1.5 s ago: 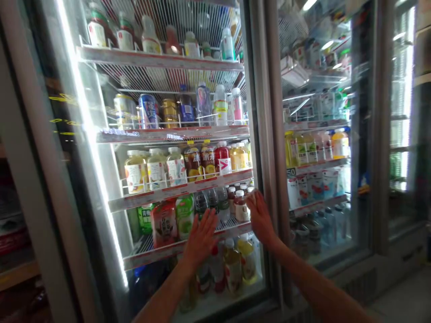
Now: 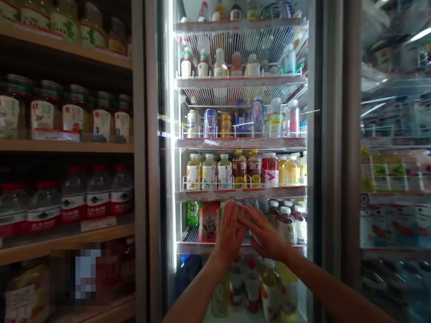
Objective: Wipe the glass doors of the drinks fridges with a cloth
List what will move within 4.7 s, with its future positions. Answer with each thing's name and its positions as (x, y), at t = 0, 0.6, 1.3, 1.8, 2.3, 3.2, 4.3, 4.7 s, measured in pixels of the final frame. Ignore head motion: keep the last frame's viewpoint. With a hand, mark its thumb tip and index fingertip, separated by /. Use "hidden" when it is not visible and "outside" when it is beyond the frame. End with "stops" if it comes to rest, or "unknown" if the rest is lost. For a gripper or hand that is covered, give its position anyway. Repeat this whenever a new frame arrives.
small beige cleaning cloth: (236, 209) (219, 184) (183, 162) (184, 146) (182, 133) (277, 128) (221, 139) (209, 146)
left hand: (244, 225)/(241, 207) (217, 193)/(217, 180) (194, 171)/(190, 158) (196, 154)/(190, 142) (195, 137)/(189, 127) (277, 139)/(279, 126) (233, 155)/(233, 140) (219, 163)/(220, 148)
right hand: (250, 231)/(238, 214) (271, 200)/(272, 185) (274, 196)/(274, 182) (271, 173)/(273, 158) unknown

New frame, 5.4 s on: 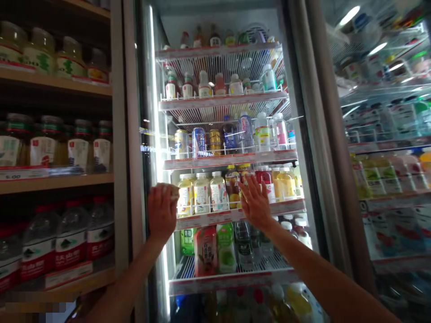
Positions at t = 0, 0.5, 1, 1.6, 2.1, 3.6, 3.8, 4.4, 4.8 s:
small beige cleaning cloth: (170, 190) (222, 213) (179, 206) (207, 230) (227, 217) (280, 204) (272, 240) (221, 216) (207, 237)
left hand: (182, 208)/(181, 194) (213, 220)/(220, 207) (191, 221)/(188, 207) (200, 242)/(203, 228) (225, 228)/(231, 214) (280, 227)/(290, 216) (265, 244)/(277, 236) (221, 235)/(226, 221) (198, 247)/(206, 234)
right hand: (242, 198)/(237, 182) (233, 214)/(226, 199) (243, 217)/(236, 200) (246, 230)/(237, 213) (260, 229)/(253, 212) (311, 232)/(314, 212) (295, 232)/(295, 213) (254, 232)/(251, 212) (232, 239)/(225, 221)

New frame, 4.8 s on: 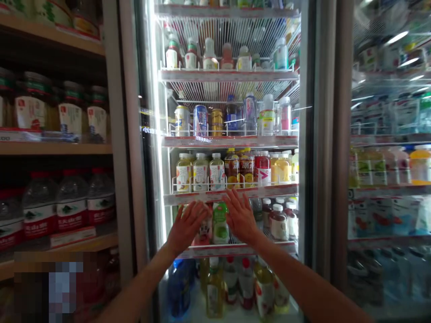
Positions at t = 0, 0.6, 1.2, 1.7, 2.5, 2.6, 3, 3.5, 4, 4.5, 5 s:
small beige cleaning cloth: (204, 210) (159, 202) (195, 184) (185, 154) (224, 144) (240, 156) (259, 149) (278, 134) (294, 165) (249, 148) (229, 177)
left hand: (196, 218)/(203, 206) (167, 215)/(163, 201) (186, 189)/(188, 175) (196, 169)/(195, 153) (223, 155)/(227, 142) (234, 160)/(241, 150) (253, 156)/(262, 146) (277, 149)/(285, 138) (288, 169)/(300, 165) (252, 167)/(259, 156) (220, 181)/(229, 172)
right hand: (228, 212)/(222, 196) (223, 211)/(217, 194) (233, 194)/(230, 177) (240, 181)/(240, 163) (256, 167)/(257, 149) (261, 167)/(261, 150) (284, 167)/(286, 150) (309, 167)/(313, 148) (317, 167)/(320, 148) (286, 165)/(287, 149) (259, 168)/(259, 150)

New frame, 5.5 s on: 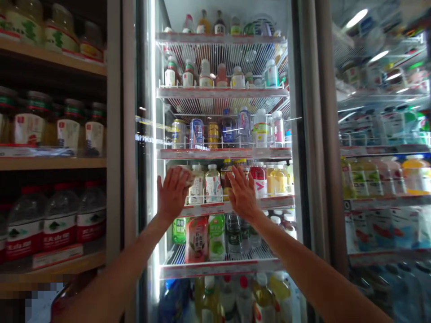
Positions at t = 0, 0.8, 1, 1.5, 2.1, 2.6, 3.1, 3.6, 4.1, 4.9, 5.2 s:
small beige cleaning cloth: (185, 177) (170, 206) (180, 207) (229, 221) (257, 223) (271, 220) (248, 245) (204, 231) (180, 245) (190, 227) (219, 220)
left hand: (194, 194)/(196, 181) (172, 219)/(173, 205) (184, 224)/(189, 209) (221, 226)/(230, 218) (249, 231)/(260, 221) (268, 238)/(279, 228) (242, 251)/(255, 244) (201, 250)/(210, 239) (174, 258)/(184, 247) (192, 252)/(201, 238) (220, 242)/(228, 230)
right hand: (230, 189)/(228, 172) (217, 206)/(211, 190) (222, 210)/(216, 194) (244, 219)/(238, 203) (276, 232)/(271, 215) (293, 236)/(290, 218) (281, 239)/(276, 221) (241, 243)/(234, 225) (227, 246)/(219, 229) (242, 240)/(236, 223) (258, 238)/(254, 221)

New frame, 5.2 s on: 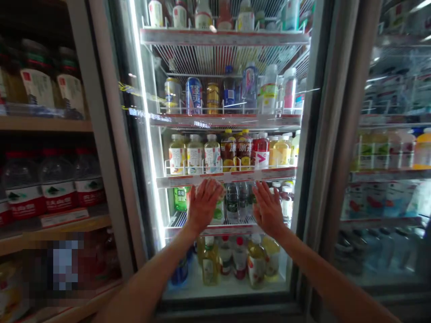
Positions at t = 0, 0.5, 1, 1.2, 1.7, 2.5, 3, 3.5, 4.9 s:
small beige cleaning cloth: (217, 188) (262, 198) (287, 178) (294, 181) (281, 172) (267, 157) (291, 130) (259, 129) (204, 99)
left hand: (217, 208)/(226, 197) (257, 204)/(269, 197) (281, 193)/(294, 185) (290, 195)/(301, 187) (269, 187)/(272, 168) (220, 165)/(217, 144) (208, 154)/(202, 134) (198, 140)/(189, 120) (169, 126)/(161, 106)
right hand: (255, 205)/(253, 188) (284, 203)/(284, 185) (304, 203)/(309, 185) (311, 204)/(317, 186) (280, 184)/(290, 168) (271, 163)/(274, 146) (281, 143)/(289, 125) (267, 134)/(265, 116) (217, 105)/(209, 85)

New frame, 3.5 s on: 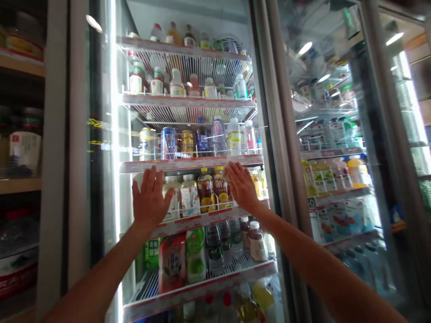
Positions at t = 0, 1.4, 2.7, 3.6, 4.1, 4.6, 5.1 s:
small beige cleaning cloth: (230, 170) (178, 149) (122, 141) (207, 136) (228, 152) (259, 150) (254, 178)
left hand: (172, 188)/(163, 169) (142, 176)/(134, 158) (78, 177)/(63, 153) (175, 168)/(171, 148) (202, 175)/(200, 157) (215, 182)/(213, 164) (224, 203)/(223, 184)
right hand: (237, 175)/(234, 160) (190, 154)/(182, 138) (126, 159)/(110, 147) (208, 152)/(201, 138) (235, 157)/(227, 144) (260, 162)/(256, 148) (256, 190)/(251, 176)

